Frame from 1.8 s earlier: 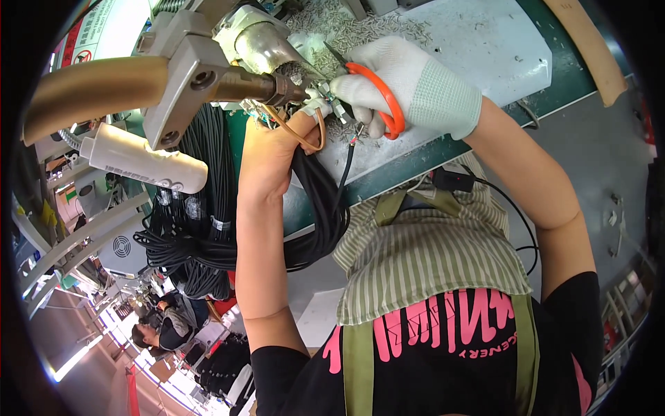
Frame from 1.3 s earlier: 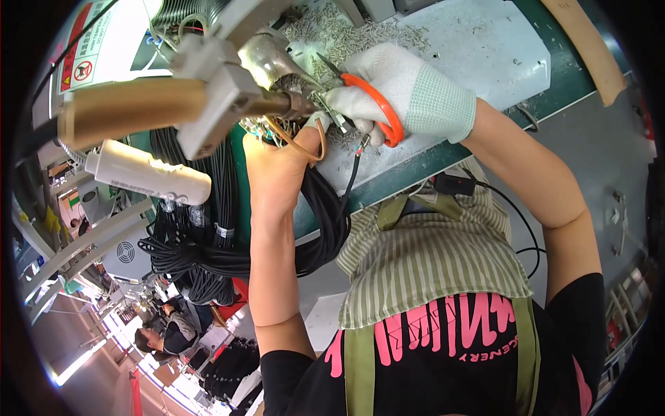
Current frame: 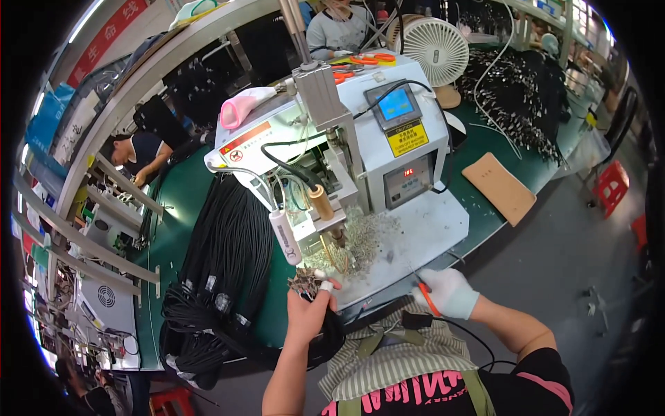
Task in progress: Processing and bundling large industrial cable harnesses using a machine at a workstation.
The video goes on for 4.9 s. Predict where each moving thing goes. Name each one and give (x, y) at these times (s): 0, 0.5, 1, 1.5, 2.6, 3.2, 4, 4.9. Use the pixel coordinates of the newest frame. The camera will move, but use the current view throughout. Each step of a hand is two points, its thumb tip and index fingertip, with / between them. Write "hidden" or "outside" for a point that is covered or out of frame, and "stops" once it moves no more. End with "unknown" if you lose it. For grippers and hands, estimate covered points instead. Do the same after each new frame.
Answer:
orange-handled scissors: (425, 293) (362, 337) (380, 361) (388, 327) (408, 300) (399, 308) (408, 323) (388, 263)
black cable bundle with metal connectors: (328, 335) (295, 366) (326, 352) (323, 355) (309, 345) (310, 344) (309, 346) (336, 328)
left hand: (330, 286)/(331, 279) (336, 305)/(336, 294) (295, 297)/(303, 307) (302, 300)/(311, 293) (374, 324)/(369, 303) (371, 325)/(371, 312) (372, 309)/(358, 308) (336, 268)/(335, 269)
right hand: (414, 288)/(422, 284) (348, 341)/(352, 315) (370, 361)/(369, 340) (365, 344)/(365, 322) (395, 300)/(397, 317) (384, 318)/(391, 315) (401, 322)/(405, 311) (369, 265)/(381, 279)

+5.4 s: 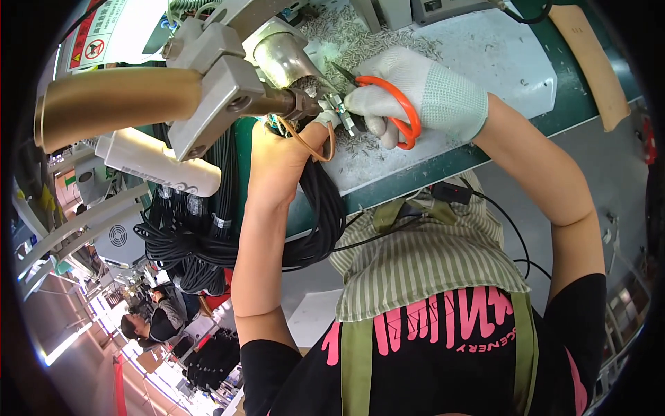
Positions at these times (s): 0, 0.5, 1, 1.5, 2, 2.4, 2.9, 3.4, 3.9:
orange-handled scissors: (384, 94) (376, 100) (374, 98) (375, 99) (419, 105) (432, 230) (414, 229) (457, 268) (414, 261)
black cable bundle with metal connectors: (326, 213) (329, 220) (329, 219) (327, 218) (319, 236) (327, 266) (270, 280) (324, 281) (378, 280)
left hand: (326, 124)/(321, 116) (330, 125)/(324, 113) (330, 131)/(321, 115) (329, 136)/(319, 118) (295, 157)/(296, 145) (310, 201)/(311, 181) (362, 243)/(364, 217) (387, 298)/(408, 293) (373, 277)/(388, 267)
right hand: (354, 106)/(374, 124) (344, 112)/(367, 120) (347, 111)/(367, 123) (348, 112)/(369, 125) (384, 110)/(396, 120) (408, 220)/(413, 198) (383, 225)/(392, 235) (413, 281)/(427, 290) (389, 275)/(390, 268)

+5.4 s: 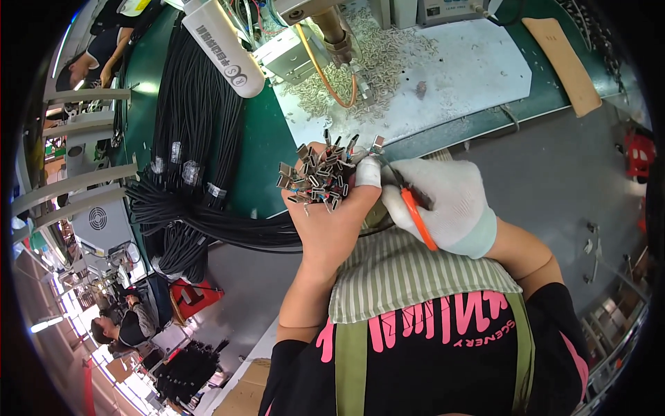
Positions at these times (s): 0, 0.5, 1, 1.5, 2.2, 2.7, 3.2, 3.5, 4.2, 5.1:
orange-handled scissors: (410, 203) (406, 192) (402, 213) (425, 200) (455, 145) (399, 74) (387, 72) (388, 76) (419, 105) (486, 159)
black cable bundle with metal connectors: (279, 231) (267, 231) (295, 245) (287, 229) (320, 200) (338, 177) (333, 177) (334, 179) (323, 193) (273, 236)
left hand: (370, 168)/(348, 164) (364, 162)/(351, 157) (419, 225)/(409, 197) (366, 167)/(358, 165) (320, 120)/(318, 118) (344, 100)/(345, 95) (342, 96)/(336, 77) (342, 104)/(337, 87) (319, 107)/(329, 116) (426, 196)/(420, 159)
right hand: (394, 193)/(395, 181) (389, 198)/(387, 192) (387, 216)/(374, 191) (403, 185)/(396, 169) (430, 140)/(441, 155) (368, 75)/(381, 91) (361, 77)/(375, 90) (361, 83)/(367, 91) (394, 107)/(400, 108) (461, 146)/(442, 140)

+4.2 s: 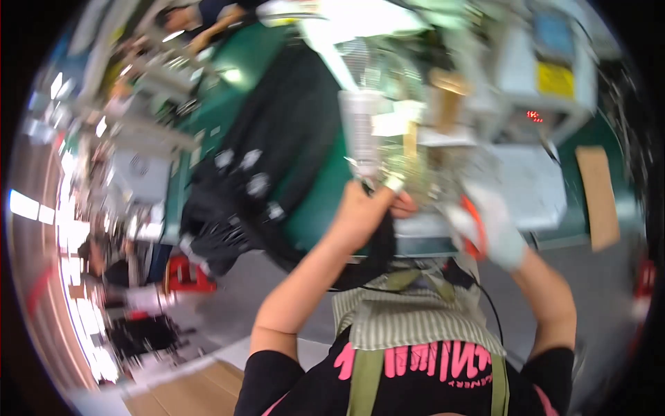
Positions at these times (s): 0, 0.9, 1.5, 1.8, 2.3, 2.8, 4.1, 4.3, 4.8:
orange-handled scissors: (473, 216) (504, 274) (502, 287) (495, 295) (486, 301) (447, 276) (434, 288) (440, 282) (463, 185)
black cable bundle with metal connectors: (374, 255) (316, 269) (317, 269) (307, 265) (316, 271) (318, 267) (325, 270) (327, 267) (386, 249)
left hand: (399, 187)/(404, 197) (452, 288)/(460, 261) (454, 304)/(466, 287) (446, 301)/(457, 292) (446, 305)/(455, 294) (401, 253)/(396, 234) (417, 257)/(408, 244) (417, 246)/(408, 236) (413, 182)/(408, 185)
right hand: (454, 211)/(458, 213) (490, 259)/(478, 250) (489, 264)/(479, 265) (474, 268)/(472, 264) (459, 289)/(459, 288) (443, 264)/(443, 245) (428, 274)/(430, 267) (423, 274)/(427, 271) (446, 176)/(455, 195)

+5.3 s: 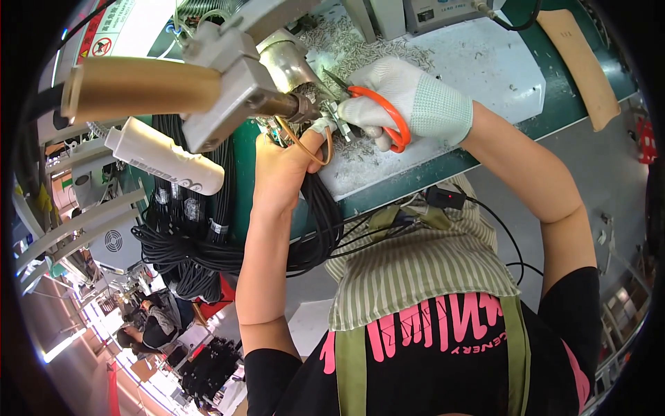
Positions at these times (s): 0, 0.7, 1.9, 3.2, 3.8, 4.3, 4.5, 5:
orange-handled scissors: (374, 104) (374, 91) (478, 236) (428, 231) (434, 215) (365, 254) (386, 255) (389, 241)
black cable bundle with metal connectors: (325, 220) (324, 216) (270, 269) (285, 264) (288, 270) (255, 286) (260, 286) (273, 274)
left hand: (322, 128)/(322, 135) (319, 123)/(320, 128) (406, 259)/(423, 255) (378, 217)/(365, 185) (365, 225)/(350, 195) (330, 233)/(311, 228) (336, 232)/(322, 225) (354, 210)/(345, 203)
right hand: (344, 115)/(375, 127) (343, 106)/(368, 118) (448, 213)/(442, 227) (414, 206)/(400, 190) (409, 210)/(405, 197) (354, 241)/(342, 219) (356, 259)/(363, 253) (371, 226)/(382, 217)

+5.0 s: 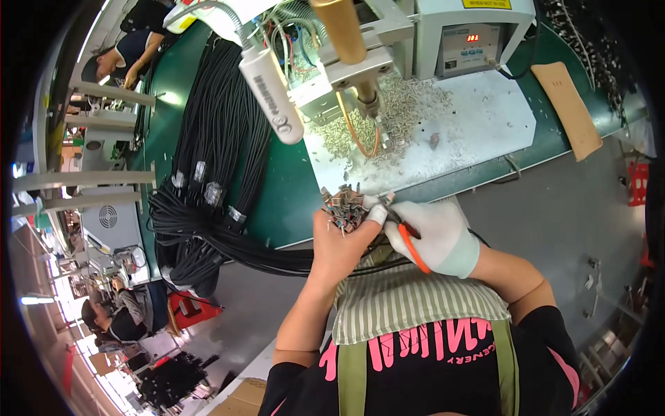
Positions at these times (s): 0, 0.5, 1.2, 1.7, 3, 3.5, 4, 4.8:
orange-handled scissors: (406, 237) (410, 125) (404, 126) (406, 122) (462, 251) (440, 240) (436, 240) (450, 223)
black cable bundle with metal connectors: (291, 260) (351, 219) (353, 219) (353, 217) (294, 269) (294, 270) (298, 265) (301, 262)
left hand: (377, 209)/(370, 203) (360, 140)/(355, 143) (361, 145)/(356, 134) (360, 143)/(360, 137) (413, 274)/(426, 267) (408, 250)/(410, 238) (397, 222)/(391, 208) (405, 226)/(392, 201)
right hand: (393, 221)/(402, 216) (390, 124)/(403, 139) (383, 132)/(395, 143) (383, 130)/(396, 142) (423, 243)/(428, 250) (410, 237)/(412, 226) (414, 221)/(418, 205) (424, 214)/(427, 215)

